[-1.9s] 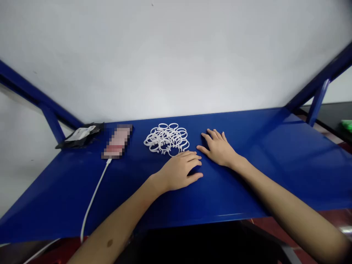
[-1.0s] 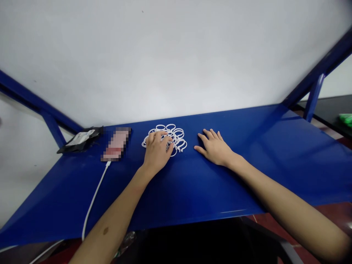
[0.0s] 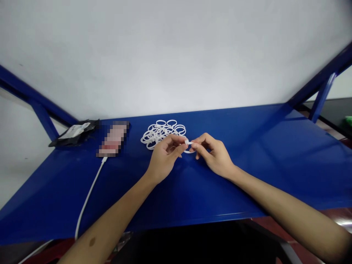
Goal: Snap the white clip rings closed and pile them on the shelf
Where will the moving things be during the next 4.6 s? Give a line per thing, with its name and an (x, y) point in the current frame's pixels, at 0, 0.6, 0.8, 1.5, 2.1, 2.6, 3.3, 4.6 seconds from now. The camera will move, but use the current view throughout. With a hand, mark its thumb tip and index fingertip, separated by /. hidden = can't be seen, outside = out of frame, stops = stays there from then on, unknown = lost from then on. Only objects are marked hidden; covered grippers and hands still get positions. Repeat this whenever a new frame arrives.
white clip ring: (189, 147) (192, 151) (205, 138) (221, 131) stops
white clip ring: hidden hidden hidden hidden (187, 150) (191, 157) (204, 138) (216, 126)
left hand: (188, 144)/(186, 142) (187, 144)/(188, 143) (174, 138)/(179, 136) (173, 146)/(180, 140) (187, 145)/(187, 143) (191, 148)/(189, 145) (178, 140)/(180, 140) (187, 144)/(184, 138)
right hand: (192, 146)/(193, 146) (191, 147)/(192, 149) (204, 132)/(201, 132) (194, 147)/(190, 139) (192, 149)/(189, 148) (191, 149)/(191, 153) (205, 132)/(200, 131) (192, 147)/(192, 147)

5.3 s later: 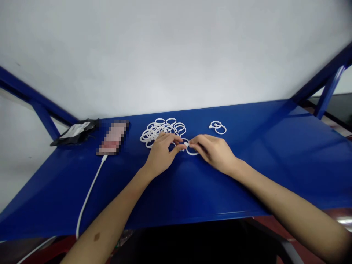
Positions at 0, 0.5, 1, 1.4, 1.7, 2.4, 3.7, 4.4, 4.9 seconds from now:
white clip ring: (192, 149) (214, 129) stops
white clip ring: hidden (190, 146) (192, 150) (192, 155) (191, 153) hidden (208, 135) stops
white clip ring: hidden hidden hidden hidden hidden (185, 139) (192, 156) hidden hidden
white clip ring: hidden hidden hidden hidden hidden (180, 130) (180, 130) (185, 140) (189, 145)
left hand: (183, 145)/(182, 143) (185, 148)/(187, 146) (184, 145)/(186, 142) (182, 146)/(184, 140) (182, 144)/(181, 139) (182, 145)/(183, 144) (189, 147)/(183, 144) (188, 147)/(192, 144) (183, 137)/(186, 137)
right hand: (192, 145)/(191, 146) (215, 125)/(218, 120) (190, 145)/(187, 144) (191, 149)/(188, 152) (191, 148)/(187, 150) (198, 138)/(193, 130) (190, 153)/(184, 150) (204, 132)/(198, 124) (194, 141)/(189, 135)

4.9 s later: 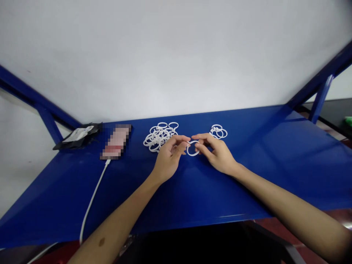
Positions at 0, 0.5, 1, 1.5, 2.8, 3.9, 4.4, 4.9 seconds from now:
white clip ring: (193, 148) (193, 155) (194, 158) (201, 141) hidden hidden hidden hidden
white clip ring: hidden hidden hidden hidden (195, 158) (217, 130) hidden hidden
white clip ring: hidden hidden hidden hidden hidden hidden (183, 151) (189, 156)
left hand: (187, 141)/(189, 141) (188, 141)/(191, 146) (193, 148)/(187, 147) (176, 136)/(176, 137) (188, 151)/(186, 147) (172, 149)/(172, 144) (183, 147)/(182, 145) (185, 147)/(184, 147)
right hand: (197, 145)/(192, 138) (192, 148)/(191, 149) (193, 152)/(190, 153) (203, 136)/(197, 136) (193, 153)/(195, 155) (214, 128)/(214, 122) (192, 152)/(189, 139) (192, 151)/(188, 148)

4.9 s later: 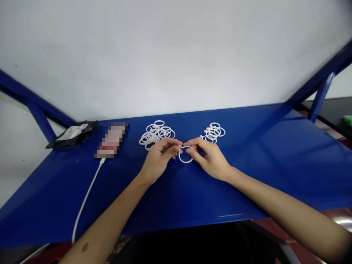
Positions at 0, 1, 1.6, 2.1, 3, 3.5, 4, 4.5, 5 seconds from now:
white clip ring: (185, 155) (196, 145) (213, 132) hidden hidden hidden hidden hidden hidden
white clip ring: hidden (171, 149) (168, 152) (184, 158) (185, 162) (207, 131) hidden hidden hidden
white clip ring: hidden hidden hidden hidden hidden hidden (181, 150) (192, 153) (190, 164)
left hand: (181, 145)/(181, 145) (174, 140)/(172, 142) (168, 146)/(167, 145) (183, 149)/(181, 148) (184, 151)/(180, 149) (156, 138)/(163, 136) (174, 150)/(176, 154) (185, 152)/(184, 144) (188, 154)/(180, 152)
right hand: (188, 150)/(185, 147) (197, 140)/(193, 140) (209, 127)/(207, 123) (186, 152)/(179, 153) (186, 156)/(185, 160) (211, 126)/(205, 125) (201, 134)/(197, 130) (191, 145)/(189, 145) (188, 156)/(187, 159)

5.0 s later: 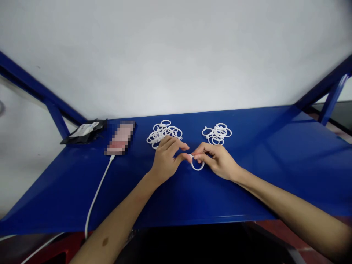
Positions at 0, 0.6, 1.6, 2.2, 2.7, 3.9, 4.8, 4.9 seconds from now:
white clip ring: (197, 163) (215, 133) hidden hidden hidden hidden hidden hidden
white clip ring: hidden hidden (196, 152) (194, 161) (217, 132) hidden hidden hidden
white clip ring: hidden hidden hidden hidden hidden (197, 156) (212, 134) (215, 133)
left hand: (195, 153)/(187, 151) (176, 142)/(178, 132) (193, 150)/(193, 143) (192, 151)/(188, 148) (166, 142)/(169, 136) (192, 155)/(192, 147) (174, 143)/(172, 134) (174, 142)/(171, 132)
right hand: (195, 155)/(194, 158) (216, 128)/(211, 127) (199, 147)/(196, 142) (194, 155)/(193, 159) (217, 126)/(214, 125) (195, 150)/(196, 151) (213, 130)/(209, 129) (217, 126)/(214, 125)

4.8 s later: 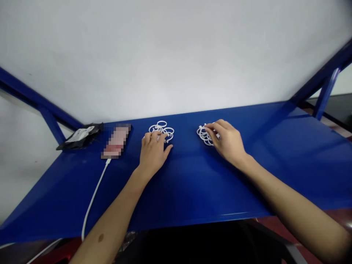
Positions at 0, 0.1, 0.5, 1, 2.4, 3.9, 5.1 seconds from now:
white clip ring: hidden hidden (172, 136) (184, 150) (193, 149) hidden hidden
left hand: (170, 144)/(167, 135) (170, 143)/(167, 133) (171, 141)/(170, 140) (184, 147)/(182, 148) (183, 151)/(178, 142) (188, 153)/(183, 150) (182, 147)/(186, 144)
right hand: (207, 129)/(204, 128) (211, 125)/(208, 124) (206, 129)/(205, 125) (188, 155)/(182, 146) (193, 144)/(191, 143) (188, 157)/(189, 161) (195, 142)/(189, 129)

